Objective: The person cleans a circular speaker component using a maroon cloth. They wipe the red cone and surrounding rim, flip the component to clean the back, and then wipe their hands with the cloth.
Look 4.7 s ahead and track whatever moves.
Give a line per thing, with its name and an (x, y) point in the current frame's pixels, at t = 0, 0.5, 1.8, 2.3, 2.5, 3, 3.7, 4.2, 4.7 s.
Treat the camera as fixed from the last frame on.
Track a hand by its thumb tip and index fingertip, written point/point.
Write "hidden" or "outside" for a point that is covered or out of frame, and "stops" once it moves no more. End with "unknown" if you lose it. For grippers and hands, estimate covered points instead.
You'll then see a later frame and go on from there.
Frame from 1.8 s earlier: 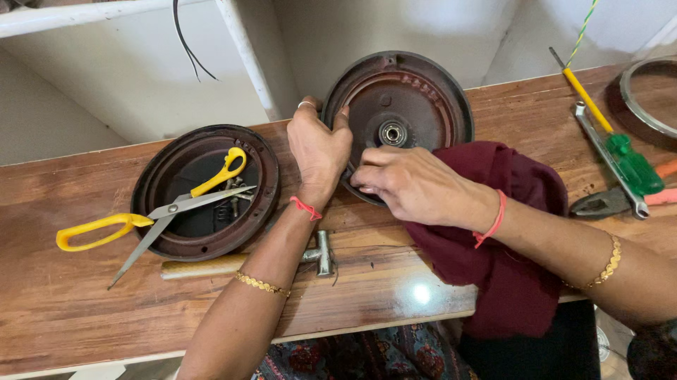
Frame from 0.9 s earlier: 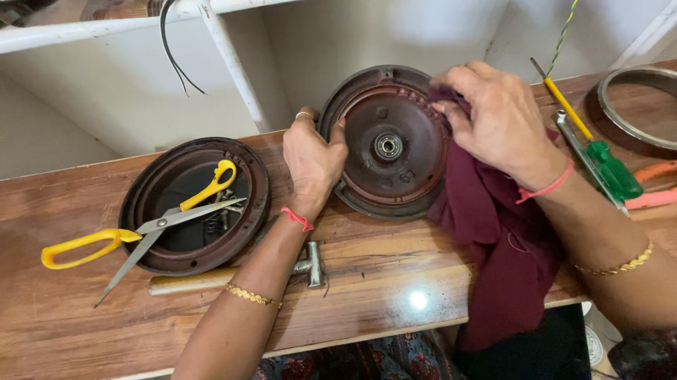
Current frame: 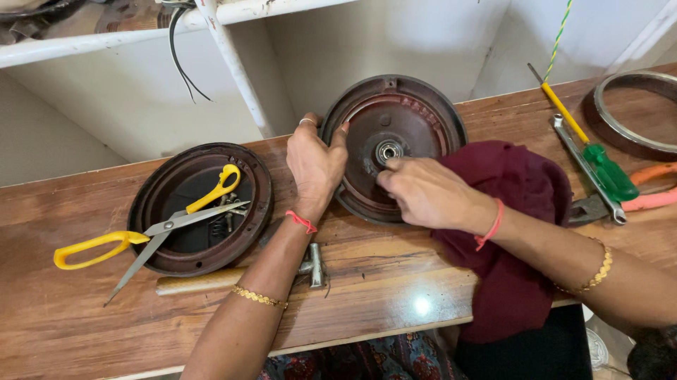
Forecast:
round red and cream metal housing cover: (391, 149) (393, 152) (389, 155) (393, 153) (391, 160) (404, 167) (403, 156) (392, 139) (375, 160)
maroon cloth: (506, 222) (482, 213) (495, 204) (505, 214) (507, 219) (510, 193) (512, 199) (510, 200) (510, 191)
left hand: (345, 121)/(323, 126) (325, 109)/(324, 134) (345, 119)/(329, 133) (335, 117)/(325, 133) (334, 125)/(327, 138) (426, 186)/(375, 137) (429, 191)/(421, 184) (333, 94)/(350, 108) (312, 118)/(314, 136)
right hand: (402, 197)/(393, 188) (363, 142)/(358, 127) (398, 147)/(384, 131) (405, 193)/(392, 187) (418, 217)/(406, 205) (471, 97)/(495, 72) (469, 120)/(473, 100) (463, 125)/(480, 86) (488, 118)/(483, 77)

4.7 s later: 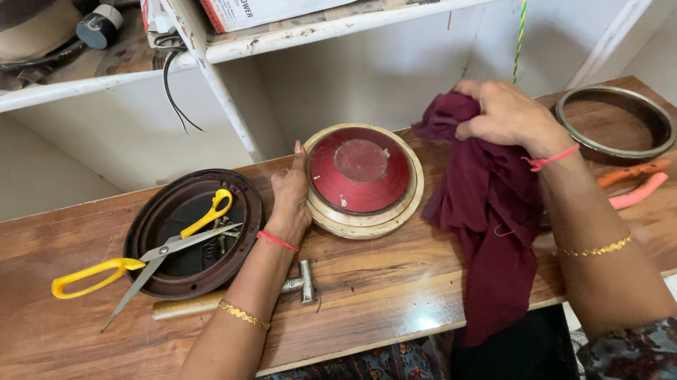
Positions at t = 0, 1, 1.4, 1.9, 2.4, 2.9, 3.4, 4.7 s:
round red and cream metal housing cover: (361, 179) (356, 179) (358, 180) (355, 178) (358, 178) (363, 182) (371, 191) (371, 188)
maroon cloth: (487, 201) (455, 212) (482, 222) (460, 219) (485, 224) (493, 221) (505, 189) (581, 73)
left hand: (298, 144)/(302, 160) (311, 144)/(315, 153) (308, 145)/(313, 154) (307, 146)/(313, 151) (309, 146)/(313, 153) (315, 146)/(319, 154) (323, 150)/(321, 153) (326, 150)/(329, 154)
right hand: (459, 134)/(452, 99) (341, 158)/(337, 135) (382, 215)/(340, 197) (351, 205)/(320, 195) (386, 206)/(356, 195) (423, 163)/(417, 125) (504, 96)/(498, 74) (545, 106)/(547, 79)

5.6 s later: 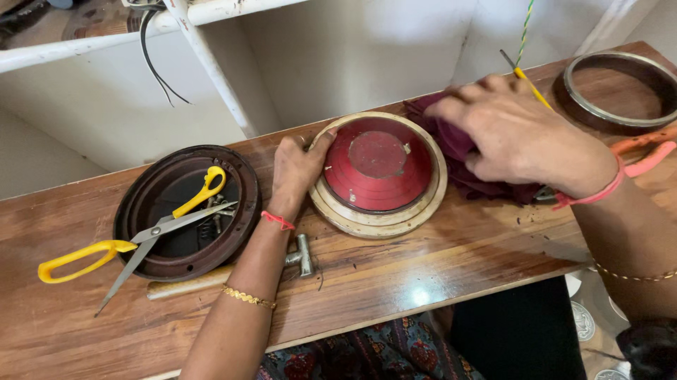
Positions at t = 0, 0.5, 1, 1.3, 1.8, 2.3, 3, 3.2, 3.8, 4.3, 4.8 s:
round red and cream metal housing cover: (377, 172) (382, 184) (385, 186) (382, 188) (385, 187) (389, 190) (385, 185) stops
maroon cloth: (476, 153) (496, 128) stops
small dark piece of sandpaper: hidden hidden hidden (262, 204) (320, 183) (385, 159) (401, 159) (402, 161) (383, 144) (385, 148) (388, 149)
left hand: (334, 129)/(313, 150) (326, 133)/(310, 156) (326, 146)/(312, 153) (271, 231)/(254, 217) (274, 227)/(277, 228) (377, 142)/(365, 128) (388, 217)/(365, 129) stops
right hand: (474, 168)/(441, 115) (381, 153)/(373, 128) (376, 155)/(369, 132) (375, 153)/(368, 134) (382, 131)/(378, 125) (390, 165)/(366, 130) (399, 172)/(388, 160) (395, 168)/(390, 162) (382, 150)/(378, 145) (373, 156)/(370, 149) (379, 149)/(374, 136)

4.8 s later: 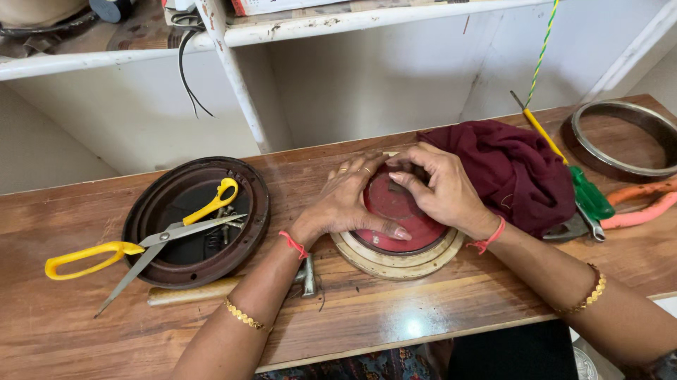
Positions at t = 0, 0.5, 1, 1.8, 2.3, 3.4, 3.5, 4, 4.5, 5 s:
small dark piece of sandpaper: (403, 179) (401, 188) (396, 184) (413, 184) (410, 194) (399, 192) (400, 192) (392, 193) stops
left hand: (397, 243)/(379, 157) (398, 244)/(379, 160) (396, 244)/(382, 162) (397, 246)/(382, 162) (397, 234)/(383, 164) (387, 197)/(385, 190) (387, 197)/(386, 190) (385, 197)/(384, 193) (381, 191)/(378, 192) (376, 186)/(368, 189)
right hand: (395, 179)/(391, 166) (399, 178)/(393, 163) (398, 179)/(388, 158) (409, 181)/(407, 164) (402, 189)/(407, 175) (414, 186)/(401, 175) (414, 187)/(401, 175) (407, 188)/(395, 176) (396, 219)/(388, 178) (382, 207)/(387, 177)

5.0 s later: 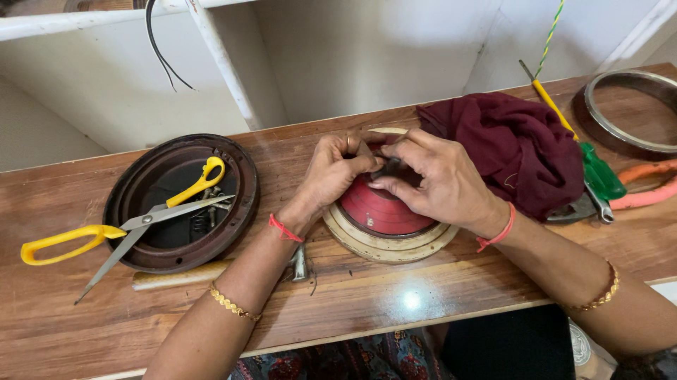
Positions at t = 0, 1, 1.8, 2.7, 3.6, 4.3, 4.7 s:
small dark piece of sandpaper: (387, 170) (406, 181) (387, 152) (382, 162) (401, 172) (376, 168) (382, 138)
left hand: (374, 162)/(366, 165) (386, 229)/(378, 131) (387, 228)/(373, 131) (388, 230)/(376, 131) (386, 229)/(377, 133) (380, 229)/(366, 127) (381, 228)/(364, 128)
right hand: (380, 185)/(387, 152) (422, 186)/(411, 179) (394, 154)/(395, 147) (395, 162)/(384, 154) (392, 183)/(383, 172) (389, 160)/(390, 153) (389, 154)/(390, 150)

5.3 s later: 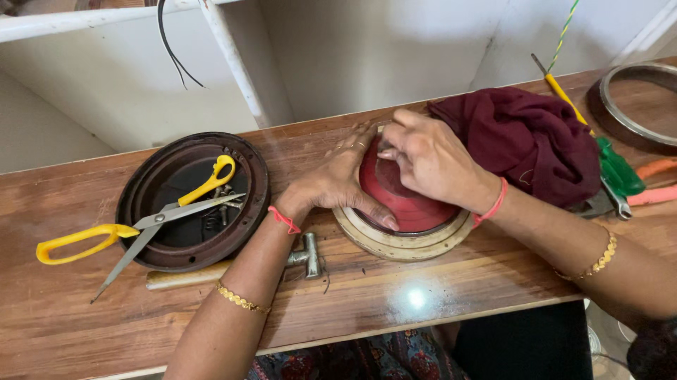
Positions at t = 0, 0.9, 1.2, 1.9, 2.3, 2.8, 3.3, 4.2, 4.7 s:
round red and cream metal housing cover: (405, 190) (405, 191) (404, 191) (407, 191) (404, 190) (405, 192) (405, 186) (369, 184) (372, 182)
small dark piece of sandpaper: (385, 149) (400, 155) (402, 155) (388, 179) (386, 179) (385, 174) (445, 150) (391, 127) (433, 148)
left hand: (389, 228)/(369, 128) (386, 229)/(369, 127) (386, 228)/(369, 125) (385, 231)/(368, 128) (384, 229)/(368, 127) (385, 229)/(369, 126) (386, 224)/(369, 125) (377, 231)/(362, 118) (398, 226)/(355, 122)
right hand: (396, 160)/(402, 155) (409, 163)/(407, 159) (409, 164)/(405, 159) (394, 184)/(394, 179) (395, 185)/(391, 179) (390, 179)/(389, 175) (443, 150)/(443, 146) (387, 126)/(392, 121) (438, 144)/(432, 143)

